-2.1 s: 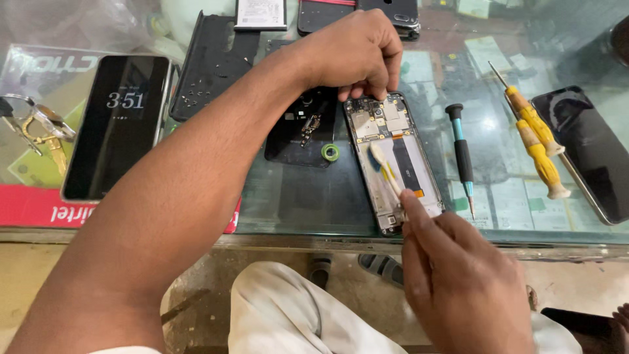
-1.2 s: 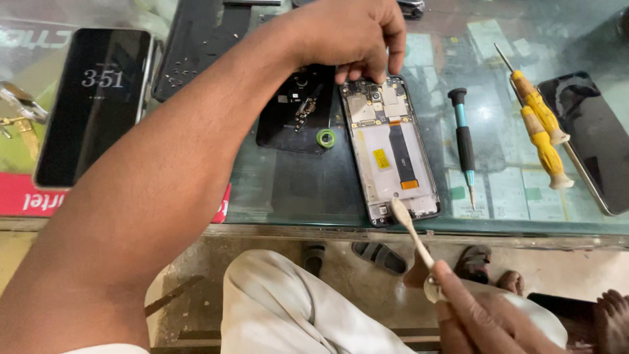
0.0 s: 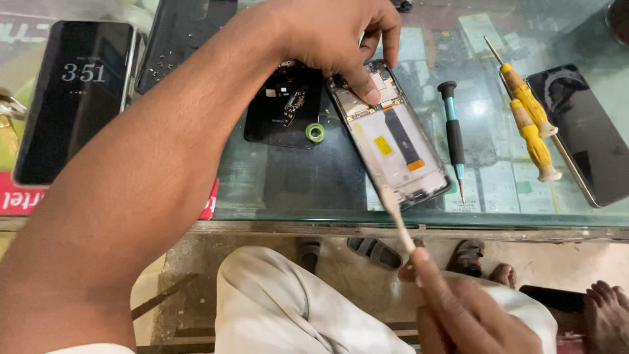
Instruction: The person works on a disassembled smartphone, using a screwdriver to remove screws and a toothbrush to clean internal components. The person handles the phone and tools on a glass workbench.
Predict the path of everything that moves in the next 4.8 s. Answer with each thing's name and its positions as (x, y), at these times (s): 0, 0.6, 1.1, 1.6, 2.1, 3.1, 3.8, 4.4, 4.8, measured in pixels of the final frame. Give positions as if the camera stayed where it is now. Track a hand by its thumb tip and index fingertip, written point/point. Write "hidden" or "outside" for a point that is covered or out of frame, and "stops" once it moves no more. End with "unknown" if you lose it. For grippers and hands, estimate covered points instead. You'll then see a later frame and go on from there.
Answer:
white toothbrush: (411, 248) (460, 215) (509, 174) (491, 137) stops
black and teal precision screwdriver: (454, 139) (454, 139) (454, 139) (454, 139) (575, 184) (462, 253) (455, 256) (463, 239) (461, 229)
opened smartphone with exposed circuit board: (387, 136) (383, 140) (376, 145) (380, 145) (384, 145) (393, 146) (393, 144) (389, 141) (388, 135)
left hand: (368, 107)/(384, 67) (365, 107)/(384, 66) (357, 108)/(384, 74) (361, 108)/(385, 74) (365, 111)/(389, 71) (375, 107)/(394, 69) (379, 104)/(395, 69) (372, 99)/(392, 64) (365, 99)/(397, 58)
right hand: (452, 288)/(445, 247) (449, 271)/(449, 229) (511, 200)/(521, 171) (460, 172)/(482, 141) (553, 216)/(552, 179) (421, 228)/(441, 223) (409, 228)/(430, 225) (421, 211)/(431, 193) (413, 195)/(426, 184)

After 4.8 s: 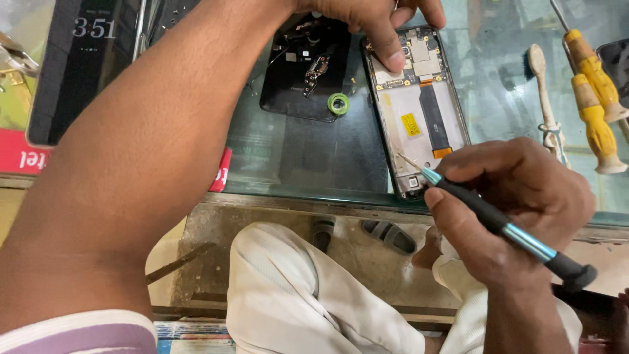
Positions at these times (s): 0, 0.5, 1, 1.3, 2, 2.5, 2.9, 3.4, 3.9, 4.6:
black and teal precision screwdriver: (494, 221) (500, 231) (510, 235) (503, 234) (496, 229) (505, 231) (496, 227) (487, 225) (487, 225) (476, 221)
left hand: (396, 72)/(436, 25) (399, 66)/(431, 22) (407, 61)/(433, 24) (409, 62)/(438, 23) (408, 62)/(435, 24) (406, 62)/(435, 24) (405, 62)/(433, 25) (401, 63)/(432, 24) (402, 62)/(428, 25) (391, 69)/(429, 34)
right hand: (442, 180)/(459, 169) (439, 191)/(453, 178) (439, 191)/(457, 181) (442, 193)/(458, 183) (432, 183)/(449, 177) (436, 187)/(450, 184) (433, 183)/(451, 175) (430, 183)/(445, 180) (429, 186)/(445, 181) (425, 189)/(438, 182)

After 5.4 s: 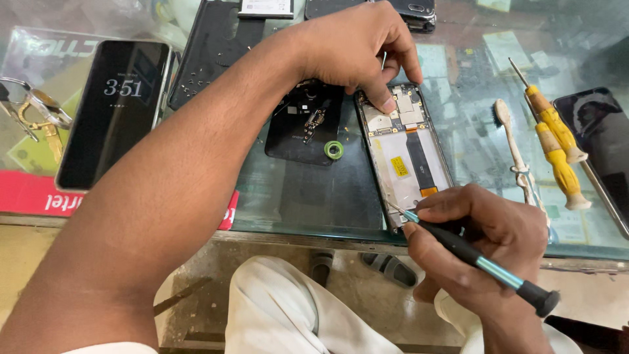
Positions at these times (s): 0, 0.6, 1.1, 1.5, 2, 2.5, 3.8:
left hand: (380, 113)/(412, 81) (386, 109)/(414, 78) (387, 106)/(413, 76) (389, 107)/(411, 75) (393, 105)/(415, 73) (396, 105)/(416, 73) (389, 107)/(412, 75)
right hand: (416, 222)/(428, 218) (419, 220)/(431, 213) (417, 215)/(434, 209) (417, 213)/(435, 206) (419, 215)/(439, 208) (418, 211)/(439, 209) (415, 215)/(433, 212)

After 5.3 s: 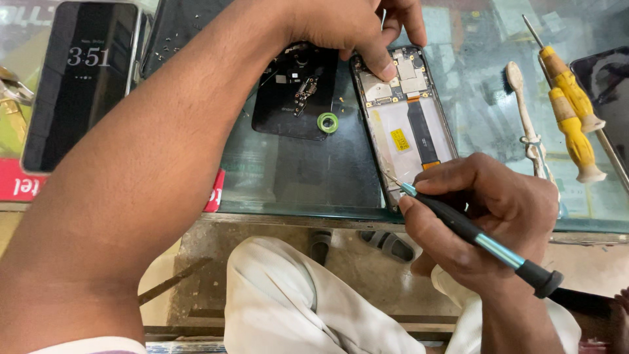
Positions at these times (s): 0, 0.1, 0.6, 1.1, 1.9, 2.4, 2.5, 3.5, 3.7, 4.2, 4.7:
black and teal precision screwdriver: (470, 232) (471, 233) (475, 233) (479, 229) (467, 223) (471, 226) (470, 222) (469, 222) (472, 228) (485, 220) (445, 203)
left hand: (387, 80)/(414, 42) (387, 79)/(413, 41) (388, 80)/(415, 42) (390, 77)/(416, 39) (395, 77)/(421, 40) stops
right hand: (413, 194)/(429, 188) (412, 195)/(429, 186) (418, 197)/(433, 188) (419, 193)/(434, 183) (424, 182)/(438, 175) (420, 184)/(438, 177) (419, 183)/(436, 178) (413, 174)/(434, 173) (411, 171)/(430, 168) (421, 170)/(442, 164) (413, 174)/(440, 173)

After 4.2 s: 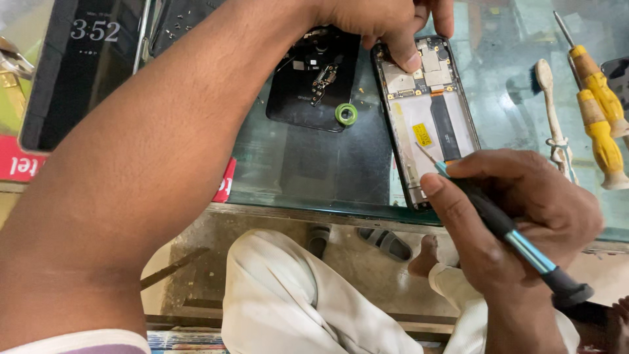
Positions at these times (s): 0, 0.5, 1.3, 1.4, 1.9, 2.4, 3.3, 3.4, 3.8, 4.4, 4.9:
black and teal precision screwdriver: (500, 223) (459, 204) (467, 211) (449, 195) (469, 215) (477, 227) (461, 219) (473, 230) (462, 222) stops
right hand: (435, 169)/(458, 164) (428, 173)/(455, 173) (428, 176)/(450, 175) (430, 178)/(453, 173) (443, 187)/(468, 186) (437, 186)/(454, 178) (434, 179)/(453, 172) (435, 178)/(455, 176) (433, 181)/(454, 175) (429, 181)/(451, 174) (432, 182)/(449, 176)

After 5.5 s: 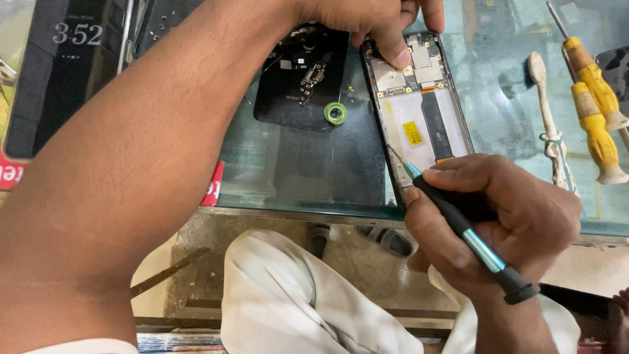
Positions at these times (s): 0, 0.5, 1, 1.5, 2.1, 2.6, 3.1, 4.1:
black and teal precision screwdriver: (459, 223) (456, 226) (461, 229) (456, 224) (462, 226) (455, 221) (451, 217) (442, 204)
right hand: (423, 183)/(442, 175) (422, 182)/(437, 174) (427, 179)/(444, 175) (426, 181)/(443, 174) (425, 176)/(443, 170) (430, 176)/(441, 171) (424, 176)/(437, 171) (411, 168)/(435, 160)

